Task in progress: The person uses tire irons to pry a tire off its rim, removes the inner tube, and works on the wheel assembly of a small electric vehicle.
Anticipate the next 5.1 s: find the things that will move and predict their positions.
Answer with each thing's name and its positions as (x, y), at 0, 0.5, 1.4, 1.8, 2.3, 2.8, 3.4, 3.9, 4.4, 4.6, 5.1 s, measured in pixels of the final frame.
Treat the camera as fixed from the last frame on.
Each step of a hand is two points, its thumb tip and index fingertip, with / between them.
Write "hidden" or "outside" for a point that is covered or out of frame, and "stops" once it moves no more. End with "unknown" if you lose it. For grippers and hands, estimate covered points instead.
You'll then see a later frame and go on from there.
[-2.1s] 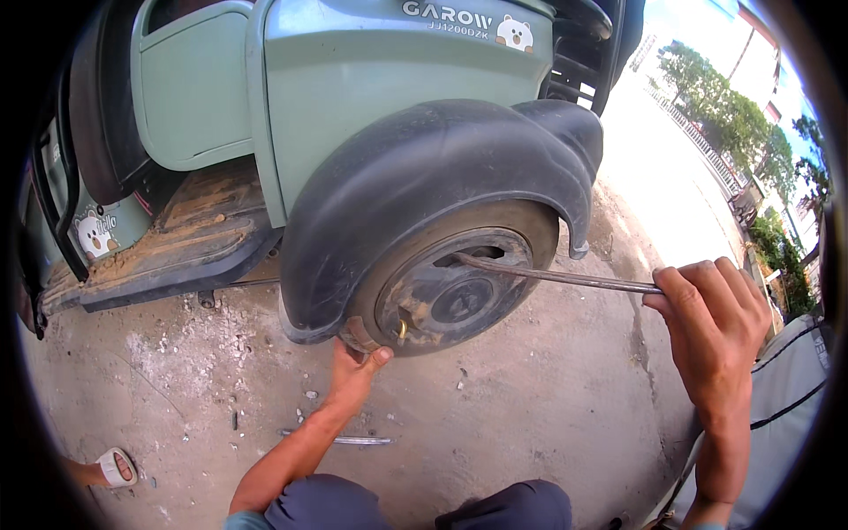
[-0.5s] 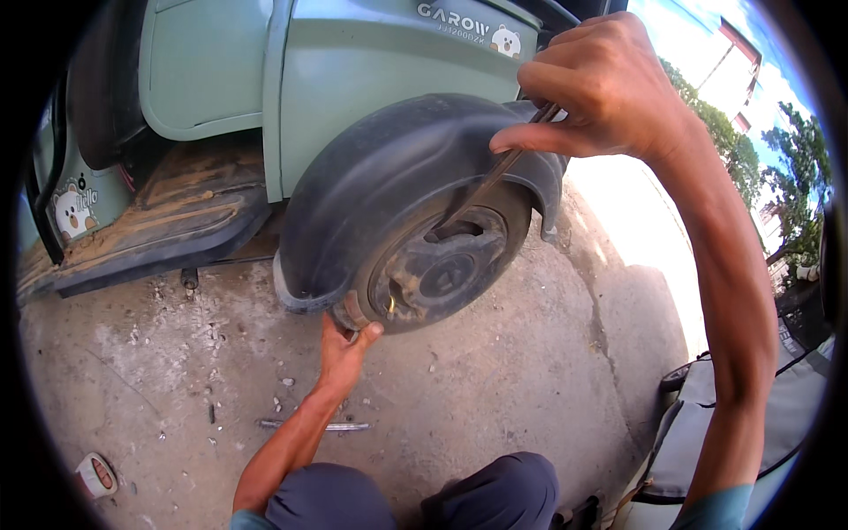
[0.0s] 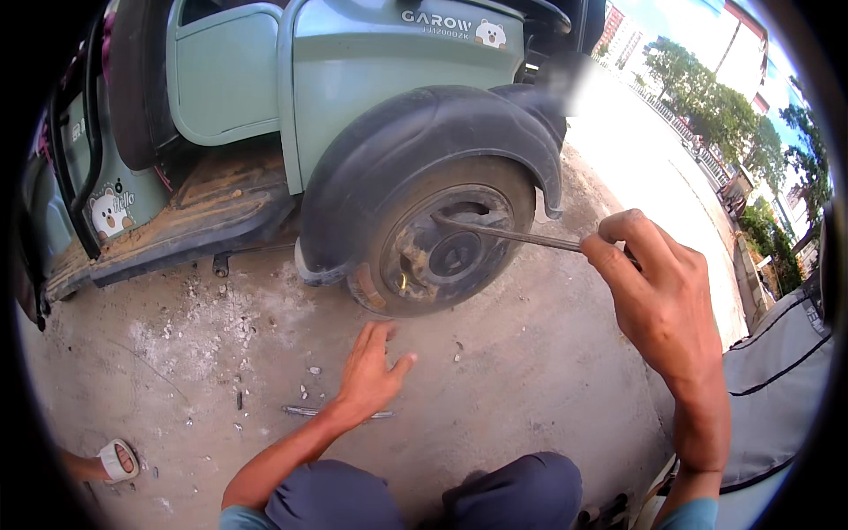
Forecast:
long dark tire iron: (543, 241) (559, 169) (591, 176) (581, 171) (599, 172) (568, 158) (500, 137) (458, 131) (437, 137) (442, 136) (615, 184)
vehicle wheel with tire: (444, 241) (464, 236) (458, 234) (460, 235) (464, 231) (460, 228) (452, 231) (450, 226) (446, 226) (452, 226) (458, 237)
left hand: (403, 350)/(383, 316) (414, 272)/(406, 213) (423, 241)/(416, 203) (407, 246)/(400, 210) (415, 238)/(425, 196) (419, 239)/(425, 202) (418, 246)/(420, 207) (419, 249)/(419, 209) (426, 257)/(426, 216) (424, 256)/(425, 214) (412, 260)/(401, 219)
right hand: (607, 258)/(603, 245) (666, 118)/(626, 105) (743, 197)/(702, 162) (726, 157)/(669, 145) (736, 164)/(686, 157) (706, 118)/(650, 124) (575, 4)/(525, 45) outside outside outside (756, 165)/(722, 134)

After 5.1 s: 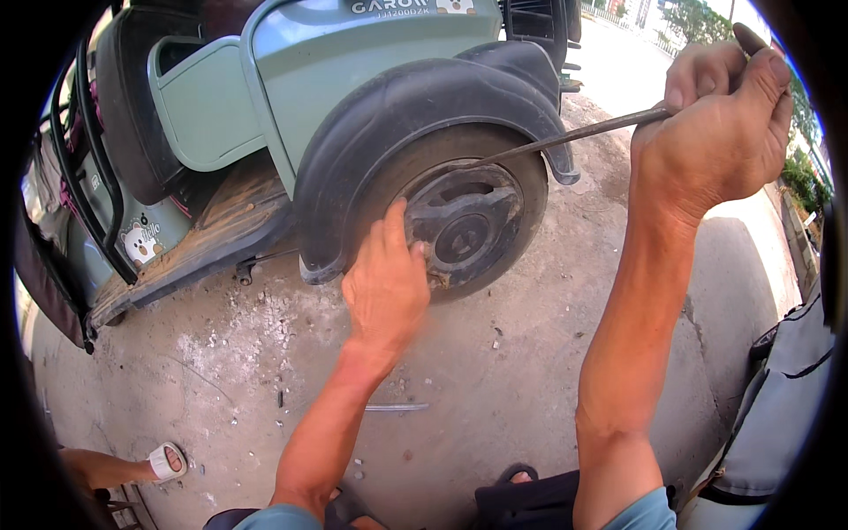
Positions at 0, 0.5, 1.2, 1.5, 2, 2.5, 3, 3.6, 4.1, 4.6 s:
long dark tire iron: (610, 126) (682, 181) (689, 163) (685, 160) (640, 145) (636, 153) (641, 163) (678, 197) (708, 232) (561, 329)
gray plastic hubcap: (460, 231) (460, 231) (460, 231) (460, 231) (465, 231) (472, 232) (468, 231) (520, 279) (316, 396) (266, 341)
vehicle wheel with tire: (453, 219) (448, 218) (470, 215) (472, 213) (469, 209) (468, 207) (476, 211) (476, 211) (476, 211) (463, 225)
left hand: (417, 249)/(399, 207) (408, 280)/(382, 265) (457, 228)/(435, 178) (448, 215)/(428, 171) (421, 199)/(422, 175) (424, 211)/(420, 191) (421, 188)/(415, 181) (487, 197)/(474, 203) (321, 353)/(325, 350) (379, 274)/(331, 243)

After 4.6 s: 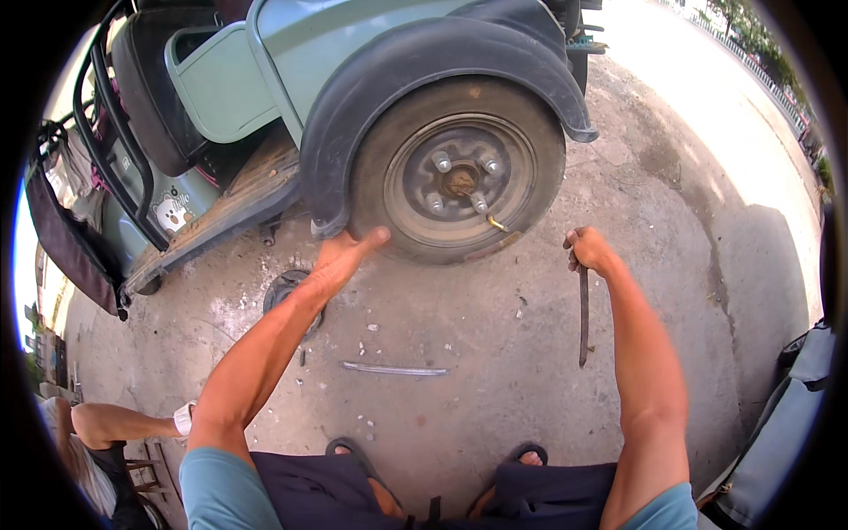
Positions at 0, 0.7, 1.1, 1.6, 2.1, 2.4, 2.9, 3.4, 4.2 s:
long dark tire iron: (583, 302) (563, 322) stops
left hand: (392, 234)/(351, 206) (395, 260)/(371, 229) (394, 244)/(371, 218) (405, 247)/(386, 219) (403, 244)/(377, 212) (409, 249)/(385, 211) stops
right hand: (567, 225)/(568, 244) (565, 169)/(539, 160) (550, 209)/(547, 223) (505, 233)/(523, 228) (497, 236)/(510, 231) (505, 231)/(516, 223) (498, 247)/(508, 243) (509, 211)/(517, 218) (499, 224)/(502, 237)

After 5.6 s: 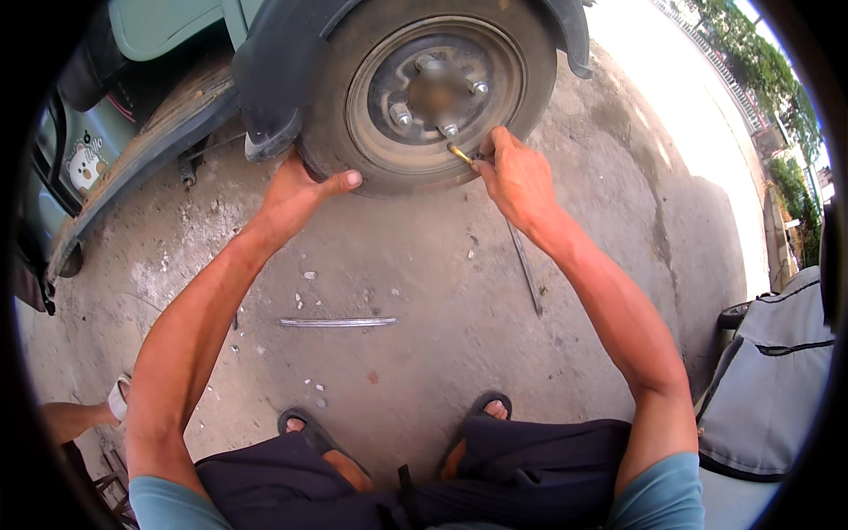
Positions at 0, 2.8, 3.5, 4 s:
vehicle wheel with tire: (435, 94) (318, 137) (428, 98) (415, 99)
yellow-handled valve core tool: hidden hidden (549, 144) (517, 154)
left hand: (359, 175)/(329, 139) (263, 112)/(272, 105) (343, 153)/(298, 126) (333, 156)/(292, 127)
right hand: (484, 161)/(495, 154) (481, 493)/(489, 499) (574, 133)/(564, 144) (539, 147)/(535, 155)

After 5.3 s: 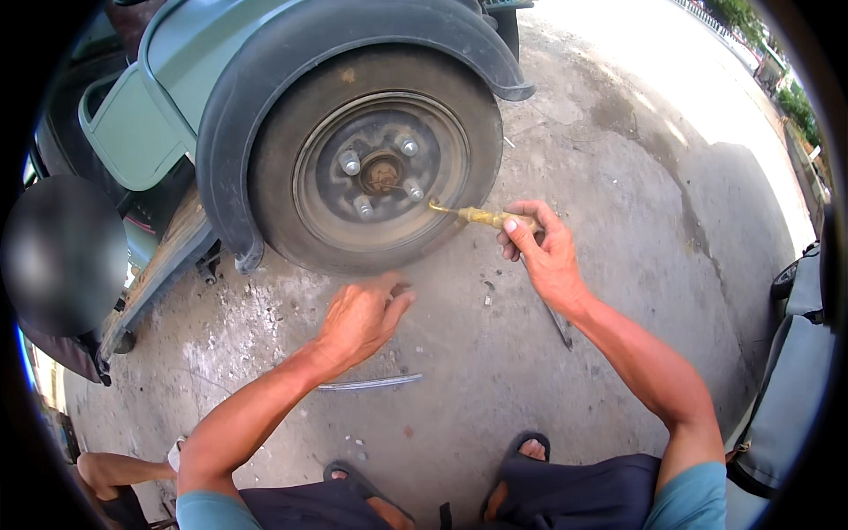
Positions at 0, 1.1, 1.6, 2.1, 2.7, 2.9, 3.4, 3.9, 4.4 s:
vehicle wheel with tire: (382, 172) (411, 164) (421, 158) (403, 167) (380, 176) stops
yellow-handled valve core tool: (493, 219) (515, 215) (523, 199) (506, 218) (493, 216) stops
left hand: (412, 293)/(399, 297) (457, 194)/(469, 213) (464, 186)/(474, 206) (449, 194)/(462, 213) (439, 200)/(453, 223) stops
right hand: (512, 217)/(507, 218) (537, 208)/(522, 212) (548, 200)/(534, 196) (535, 197)/(514, 217) (519, 210)/(507, 212) stops

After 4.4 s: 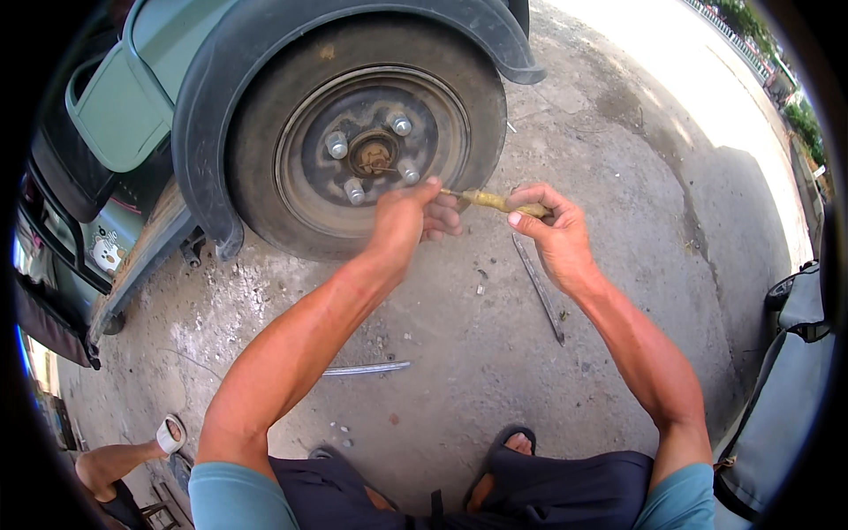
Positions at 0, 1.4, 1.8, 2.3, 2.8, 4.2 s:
vehicle wheel with tire: (372, 155) (367, 155) (369, 154) (371, 155) (372, 153) (389, 148)
yellow-handled valve core tool: (494, 201) (493, 206) (474, 201) (488, 201) (490, 202) (495, 278)
left hand: (435, 178)/(452, 203) (434, 179)/(450, 204) (435, 179)/(452, 203) (436, 179)/(452, 206) (435, 180)/(448, 208) (324, 225)/(284, 190)
right hand: (519, 198)/(509, 197) (500, 219)/(491, 200) (481, 211)/(479, 192) (476, 206)/(471, 195) (467, 207)/(470, 203) (529, 135)/(491, 144)

